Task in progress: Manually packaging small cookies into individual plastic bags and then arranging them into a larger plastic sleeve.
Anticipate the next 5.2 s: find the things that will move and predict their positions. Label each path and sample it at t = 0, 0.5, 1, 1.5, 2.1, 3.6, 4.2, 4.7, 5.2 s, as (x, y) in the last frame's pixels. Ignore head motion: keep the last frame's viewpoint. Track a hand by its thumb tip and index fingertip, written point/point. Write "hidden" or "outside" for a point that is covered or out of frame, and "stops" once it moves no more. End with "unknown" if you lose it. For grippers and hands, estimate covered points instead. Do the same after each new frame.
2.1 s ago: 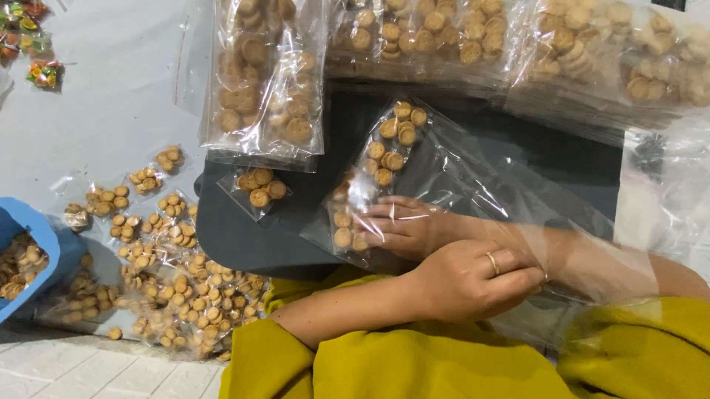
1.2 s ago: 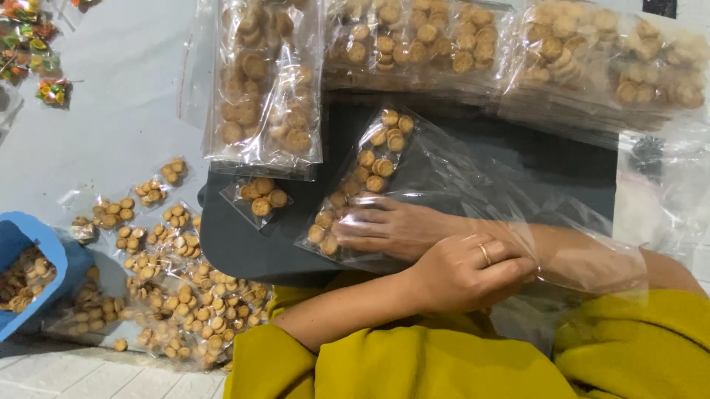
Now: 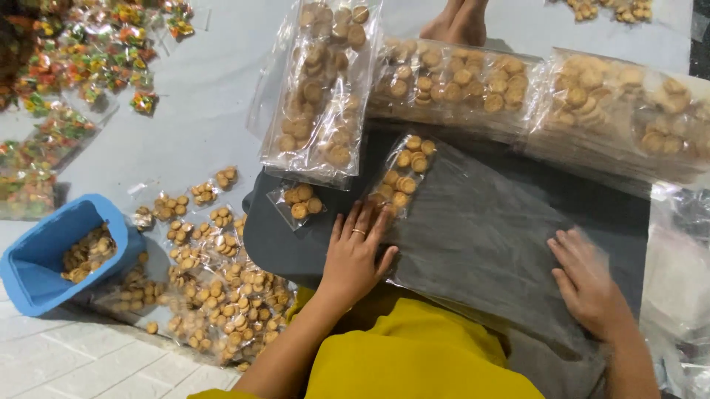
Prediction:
large clear plastic sleeve: (483, 244) (474, 239) (474, 239) (474, 239) (474, 239) (501, 254) (488, 246) (480, 239) (480, 239)
small cookie packet: (301, 202) (301, 202) (305, 216) (428, 258) (524, 292) (466, 204) (437, 171) stops
left hand: (394, 248)/(384, 208) (316, 221)/(281, 194) (300, 235)/(266, 185) (414, 273)/(405, 210) (510, 314)/(519, 257) (558, 305)/(567, 300) outside outside outside
right hand: (559, 275)/(554, 243) (611, 267)/(618, 247) (622, 272)/(628, 253) (547, 308)/(569, 272) (545, 315)/(568, 274) (487, 249)/(475, 217) (512, 254)/(501, 217) (599, 280)/(608, 250) (597, 284)/(605, 257)

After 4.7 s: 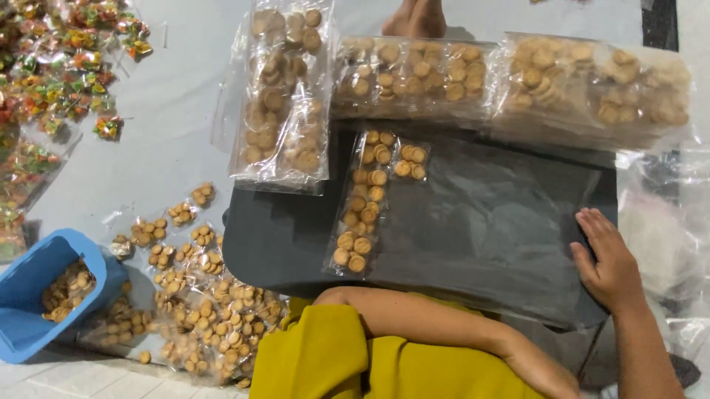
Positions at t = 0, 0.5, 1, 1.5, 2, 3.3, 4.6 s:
small cookie packet: hidden hidden hidden hidden hidden (229, 211) (192, 231)
left hand: (583, 396)/outside outside outside (543, 378)/(579, 369) (137, 265)/(132, 266) (214, 235)/(194, 232) (155, 235)/(135, 219)
right hand: (574, 246)/(578, 215) (573, 249)/(577, 223) (568, 246)/(571, 219) (568, 241)/(570, 216) (581, 227)/(590, 203) stops

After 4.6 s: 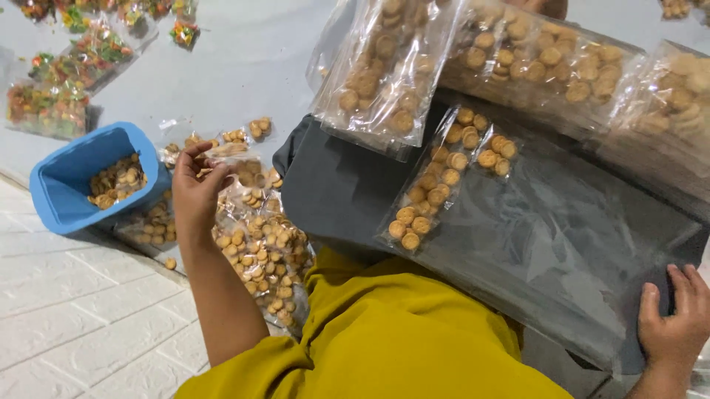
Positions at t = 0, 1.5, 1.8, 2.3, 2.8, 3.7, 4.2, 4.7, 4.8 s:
small cookie packet: (227, 150) (405, 203) (502, 255) (488, 297) (482, 294) (533, 284) (508, 286) (515, 291) (512, 292)
small cookie packet: (246, 173) (346, 217) stops
left hand: (225, 168)/(210, 146) (372, 202)/(388, 186) (469, 278)/(490, 259) (509, 280)/(499, 266) (493, 278)/(474, 272) (519, 300)/(530, 276) (508, 276)/(510, 272) (515, 306)/(515, 267) (507, 307)/(516, 274)
right hand: (652, 288)/(672, 271) outside (508, 311)/(568, 269) (475, 315)/(494, 268) (478, 312)/(497, 267) (513, 298)/(538, 255) (518, 289)/(521, 271) (537, 298)/(524, 292) (542, 300)/(528, 291)

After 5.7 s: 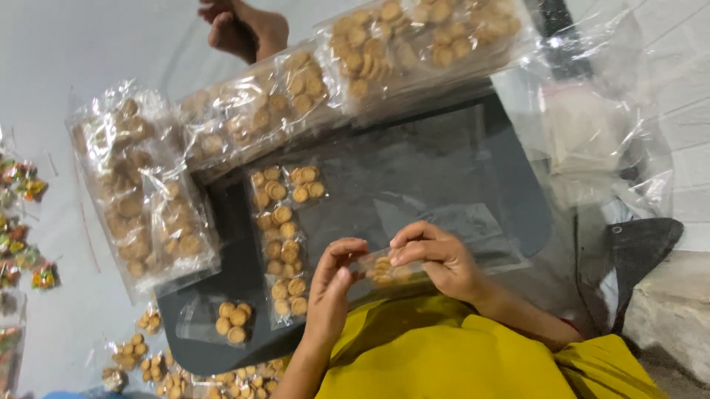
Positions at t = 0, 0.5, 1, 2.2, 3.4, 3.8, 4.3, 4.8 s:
small cookie packet: (386, 268) (442, 235) (521, 177) (310, 229) (322, 217) stops
small cookie packet: (232, 321) (232, 321) (232, 321) (232, 321) (220, 310) (326, 267) (378, 265) (371, 260)
left hand: (356, 272)/(362, 250) (439, 257)/(432, 224) (439, 227)/(431, 227) (430, 246)/(428, 243) (198, 329)/(194, 332) (309, 297)/(299, 297) (363, 276)/(346, 243) (354, 263)/(352, 259)
right hand: (423, 263)/(398, 268) (465, 249)/(459, 219) (548, 185)/(546, 171) (345, 268)/(310, 240) (467, 188)/(456, 160) (342, 317)/(326, 252) (385, 282)/(355, 231) (379, 254)/(369, 239)

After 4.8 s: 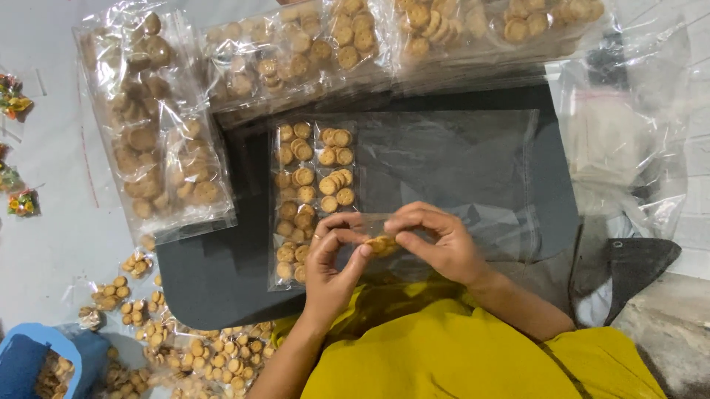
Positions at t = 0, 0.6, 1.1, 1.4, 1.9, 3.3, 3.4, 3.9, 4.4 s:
small cookie packet: (383, 244) (383, 252) (385, 238) (382, 233) (509, 199) (386, 232) (367, 239) (402, 214) (377, 236)
left hand: (371, 246)/(368, 241) (371, 240)/(374, 229) (381, 250)/(370, 219) (378, 244)/(366, 220) (437, 254)/(426, 231) (448, 247)/(445, 240) (444, 251)/(442, 241) (445, 295)/(453, 272) (342, 262)/(305, 210)
right hand: (398, 240)/(389, 222) (400, 234)/(392, 224) (415, 234)/(397, 244) (416, 238)/(405, 203) (522, 212)/(527, 192) (437, 259)/(403, 244) (415, 256)/(378, 239) (429, 227)/(404, 217) (409, 245)/(380, 237)

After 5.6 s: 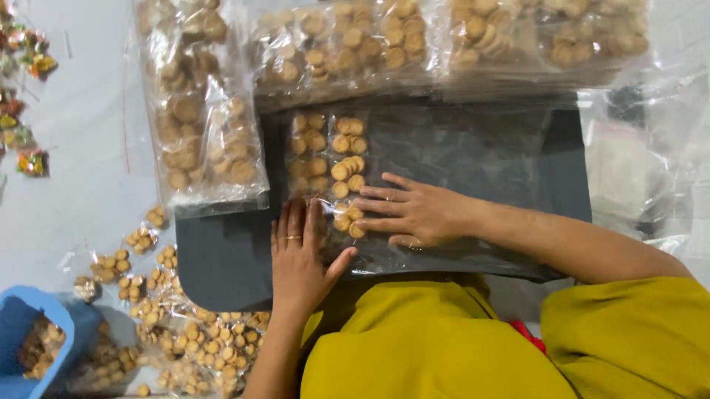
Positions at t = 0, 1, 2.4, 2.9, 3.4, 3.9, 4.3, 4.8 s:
small cookie packet: hidden hidden (131, 324) (114, 326) (105, 320) (379, 289) (416, 253) (418, 253)
left hand: (357, 252)/(315, 200) (304, 246)/(282, 218) (160, 314)/(128, 331) (118, 327)/(126, 326) (60, 346)/(76, 338) (358, 276)/(366, 275) (411, 268)/(409, 218) (414, 238)/(405, 236)
right hand: (391, 242)/(362, 222) (542, 220)/(563, 212) unknown

